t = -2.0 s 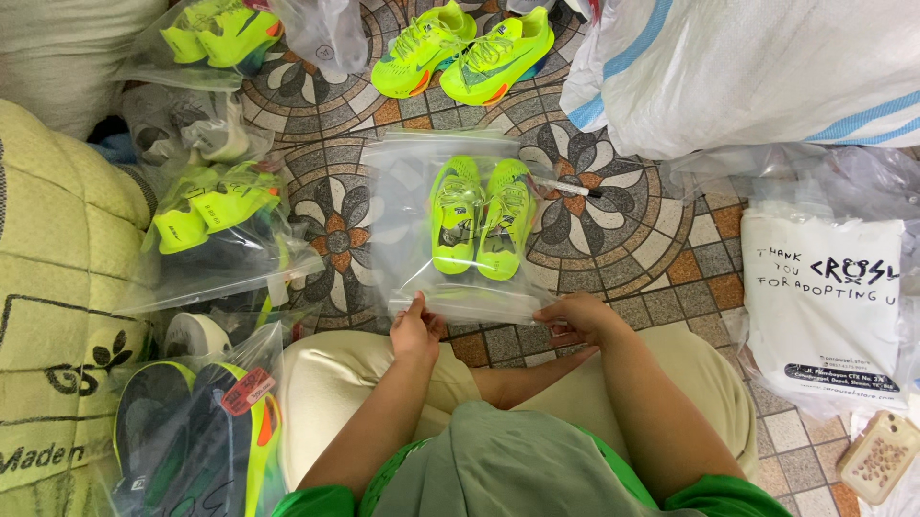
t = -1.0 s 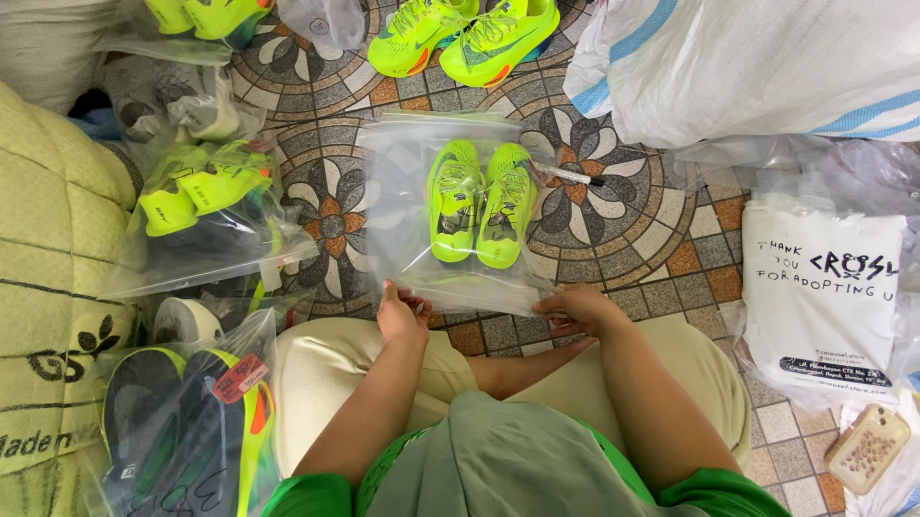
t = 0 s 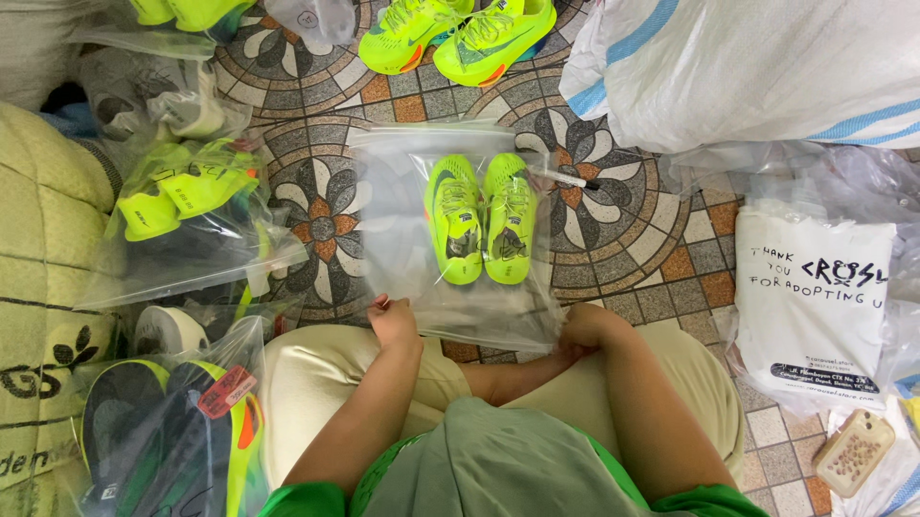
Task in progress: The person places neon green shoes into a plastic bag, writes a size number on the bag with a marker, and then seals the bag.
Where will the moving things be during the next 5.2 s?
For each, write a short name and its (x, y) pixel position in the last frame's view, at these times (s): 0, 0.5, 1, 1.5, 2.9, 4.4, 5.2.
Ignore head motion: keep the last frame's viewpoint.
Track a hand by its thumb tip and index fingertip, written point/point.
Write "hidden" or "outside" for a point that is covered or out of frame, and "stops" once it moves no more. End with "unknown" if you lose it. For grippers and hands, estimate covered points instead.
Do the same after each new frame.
clear zip bag with a pair of neon green shoes: (479, 227) (490, 212) (489, 203) (491, 222) (493, 236) (501, 245) (292, 353)
left hand: (386, 292)/(379, 287) (455, 220)/(432, 241) (470, 248)/(442, 235) (429, 249)/(435, 216) (424, 232)/(464, 233) (454, 256)/(465, 238) (332, 343)/(341, 318)
right hand: (557, 355)/(564, 345) (544, 222)/(547, 242) (517, 263)/(529, 237) (520, 295)/(543, 221) (574, 214)/(520, 214) (582, 216)/(530, 226) (461, 352)/(436, 278)

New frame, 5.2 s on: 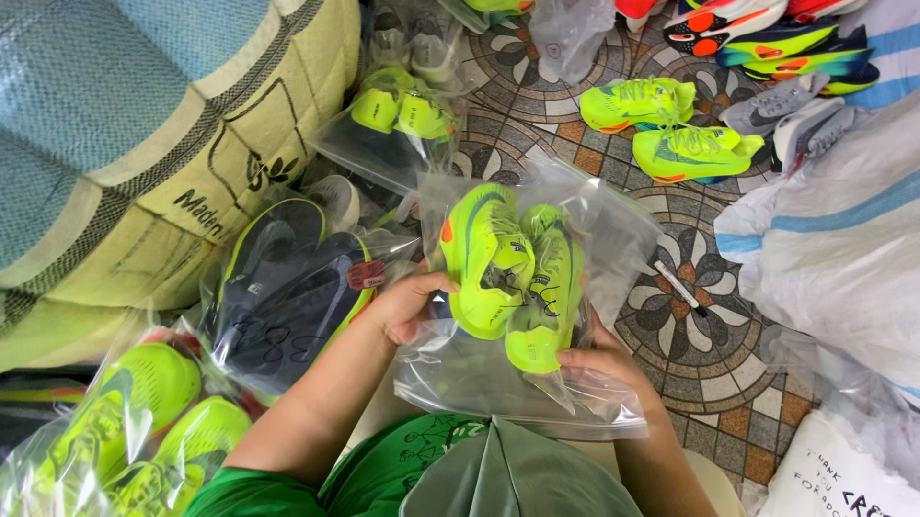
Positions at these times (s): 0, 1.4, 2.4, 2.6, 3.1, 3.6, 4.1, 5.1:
clear zip bag with a pair of neon green shoes: (513, 284) (219, 365) (209, 364) (200, 374) (186, 382) (196, 351) stops
left hand: (464, 296)/(472, 283) (66, 378)/(67, 371) (15, 388)/(14, 396) outside outside (403, 391)/(397, 369) (585, 313)/(571, 277) (564, 355)/(570, 302)
right hand: (559, 372)/(563, 302) (305, 476)/(287, 438) (309, 378)/(322, 360) (276, 393)/(307, 373) (299, 393)/(319, 394) (356, 382)/(362, 336) (563, 284)/(567, 269) (572, 317)/(599, 285)

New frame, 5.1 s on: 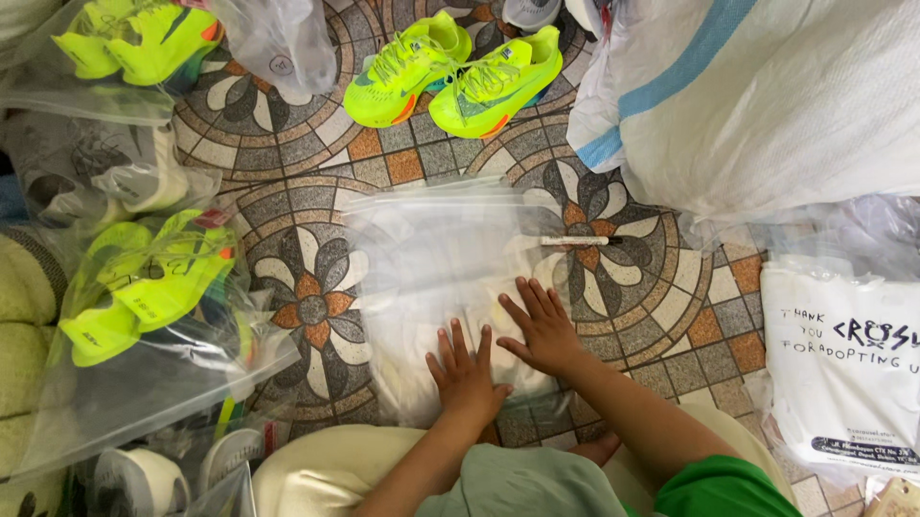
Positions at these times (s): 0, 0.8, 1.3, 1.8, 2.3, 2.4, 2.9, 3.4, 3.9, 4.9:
neon green running shoe: (407, 70) (407, 70) (407, 70) (405, 79) (405, 72) (405, 69) (439, 77) (538, 303) (549, 300) (523, 329)
neon green running shoe: (496, 83) (484, 102) (484, 102) (486, 99) (491, 105) (491, 109) (494, 191) (452, 328) (466, 336) (461, 330)
right hand: (495, 346)/(499, 298) (525, 78)/(519, 48) (517, 82)/(511, 66) (512, 81)/(510, 52) (548, 79)/(540, 66) (553, 82)/(546, 70) (563, 205)/(567, 200) (504, 367)/(506, 354) (521, 378)/(543, 366) (542, 392)/(554, 358)

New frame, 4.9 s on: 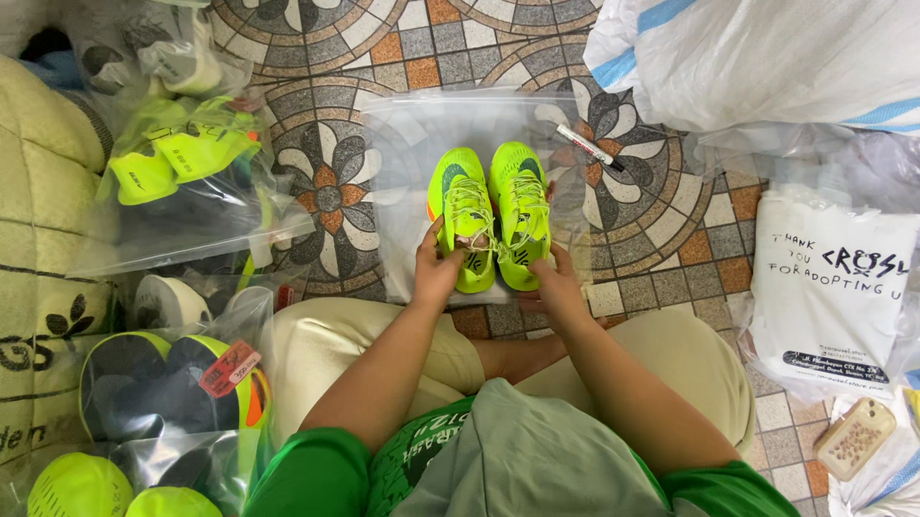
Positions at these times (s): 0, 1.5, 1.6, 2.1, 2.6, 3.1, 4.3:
right hand: (532, 271)/(547, 250) (539, 240)/(536, 238) (541, 234)/(533, 232) (547, 258)/(544, 259) (592, 235)/(581, 229) (565, 222)/(569, 212) (607, 199)/(619, 192)

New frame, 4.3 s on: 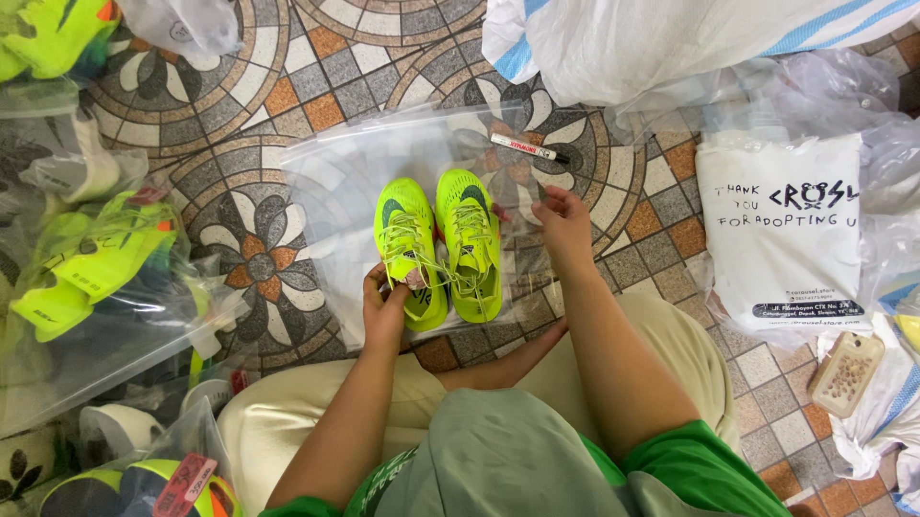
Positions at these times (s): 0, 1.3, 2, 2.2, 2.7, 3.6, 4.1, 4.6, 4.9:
neon green running shoe: (469, 244) (616, 179) (666, 210) stops
neon green running shoe: (408, 251) (551, 204) (602, 214) stops
white marker pen: (528, 148) (528, 148) (527, 165) (498, 150) (415, 108) (467, 209) (534, 96) (490, 133) (439, 182)
black marker cap: (562, 158) hidden hidden hidden hidden (453, 239) (468, 291) (459, 271) (432, 263)
left hand: (409, 285)/(386, 261) (447, 314)/(428, 286) (445, 323)/(433, 283) (442, 328)/(433, 285) (423, 265)/(388, 241) (457, 270)/(458, 284) (450, 298)/(468, 337) (460, 300)/(448, 274) (452, 297)/(425, 277)
right hand: (533, 201)/(545, 189) (604, 261)/(582, 248) (541, 166)/(546, 149) (529, 174)/(536, 162) (407, 125)/(424, 122) (443, 189)/(464, 204) (499, 68)/(505, 90) (463, 108)/(487, 121) (425, 173)/(437, 167)

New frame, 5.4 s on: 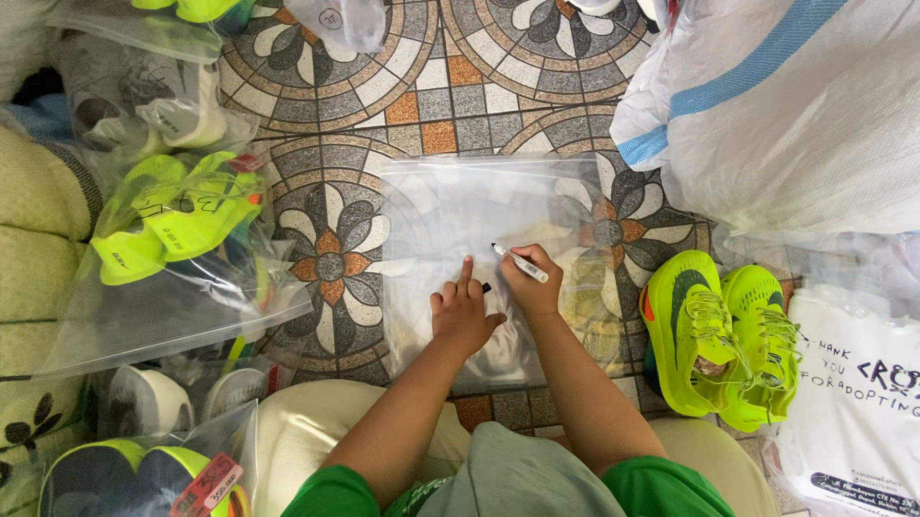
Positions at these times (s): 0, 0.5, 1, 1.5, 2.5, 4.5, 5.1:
white marker pen: (522, 264) (530, 273) (542, 271) (549, 265) (622, 332) (621, 227) (621, 227)
black marker cap: (484, 287) (485, 287) (486, 286) (487, 288) (538, 369) hidden hidden
left hand: (504, 324)/(475, 302) (504, 325)/(475, 303) (504, 325)/(475, 302) (505, 324)/(476, 301) (548, 393)/(545, 367) (519, 367)/(497, 314) (507, 375)/(486, 309)
right hand: (506, 262)/(510, 255) (516, 269)/(519, 263) (530, 266)/(533, 261) (532, 255)/(534, 252) (630, 329)/(596, 352) (524, 209)/(553, 180) (533, 223)/(567, 178)

